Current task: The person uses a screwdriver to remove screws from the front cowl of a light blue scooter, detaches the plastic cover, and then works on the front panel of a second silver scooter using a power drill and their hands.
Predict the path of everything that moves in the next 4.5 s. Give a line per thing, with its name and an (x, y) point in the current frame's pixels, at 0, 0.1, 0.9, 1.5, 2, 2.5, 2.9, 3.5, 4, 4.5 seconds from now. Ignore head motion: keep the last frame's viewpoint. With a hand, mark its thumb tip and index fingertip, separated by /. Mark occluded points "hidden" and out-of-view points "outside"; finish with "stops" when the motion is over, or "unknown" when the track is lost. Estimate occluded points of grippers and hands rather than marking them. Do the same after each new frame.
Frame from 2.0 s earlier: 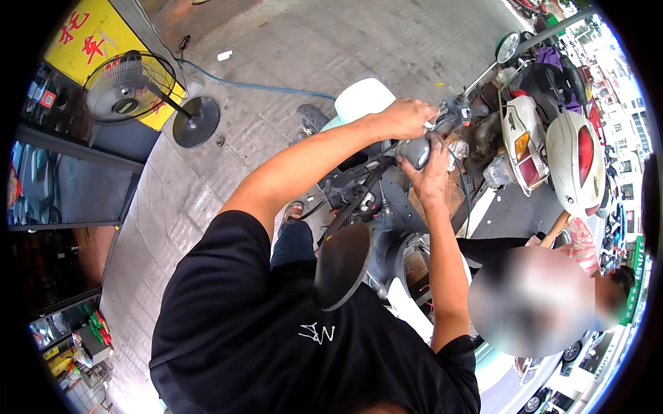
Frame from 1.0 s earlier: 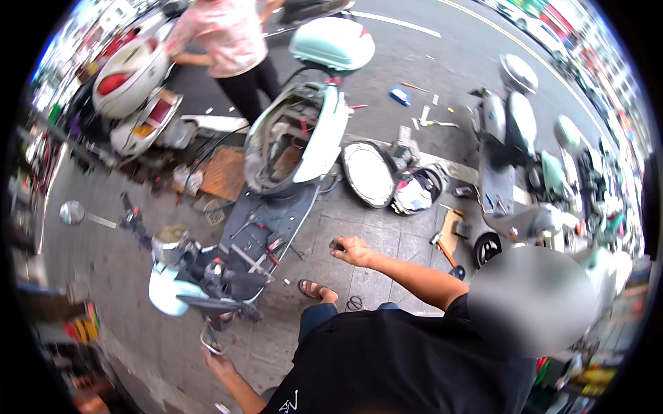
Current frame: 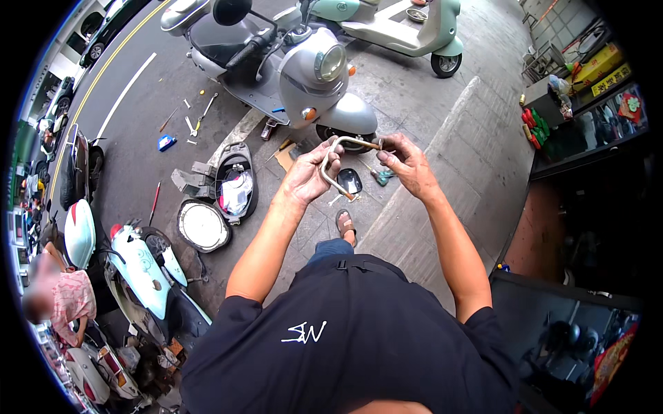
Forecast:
bent U-shaped metal bracket: (336, 147) (342, 134) (333, 56) (304, 26) (305, 31) (298, 22) (292, 28) (301, 16) (299, 24) (300, 25)
left hand: (325, 149)/(335, 140) (330, 139)/(342, 130) (309, 65)/(327, 61) (396, 149)/(396, 151) (393, 154)/(397, 154) (302, 56)/(291, 51) (287, 35)/(279, 22) (281, 33)/(277, 30) stops
right hand: (381, 155)/(379, 146) (384, 143)/(382, 134) (358, 48)/(355, 48) (323, 19)/(322, 22) (320, 20)/(319, 24) (311, 14)/(306, 16) (301, 14)/(294, 15) (322, 7)/(317, 8) (309, 7)/(309, 4) (317, 14)/(313, 14)

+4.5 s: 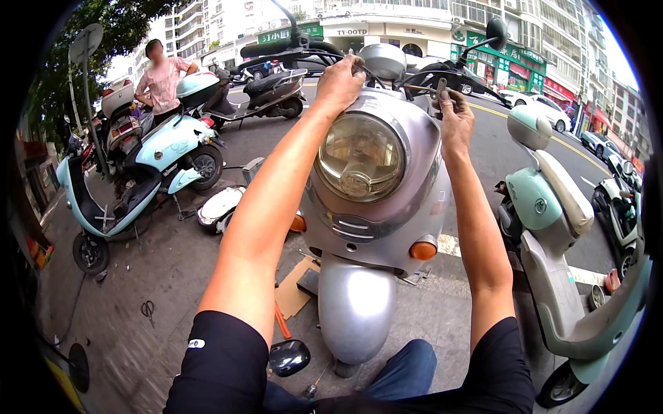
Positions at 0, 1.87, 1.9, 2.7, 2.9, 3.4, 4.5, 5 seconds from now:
bent U-shaped metal bracket: (402, 88) (393, 81) (392, 82) (388, 81) (385, 82) (386, 80) (377, 78) (384, 79)
left hand: (362, 73)/(359, 62) (372, 61)/(368, 61) (373, 62)/(368, 61) (369, 59)/(362, 61) (366, 61)/(359, 62) (367, 62)/(362, 62) (362, 70)/(357, 45) (364, 70)/(367, 49)
right hand: (442, 91)/(439, 91) (433, 59)/(419, 72) (431, 57)/(418, 71) (415, 53)/(411, 65) (412, 55)/(410, 61) (411, 55)/(409, 62) (398, 59)/(401, 62) (407, 59)/(407, 66)

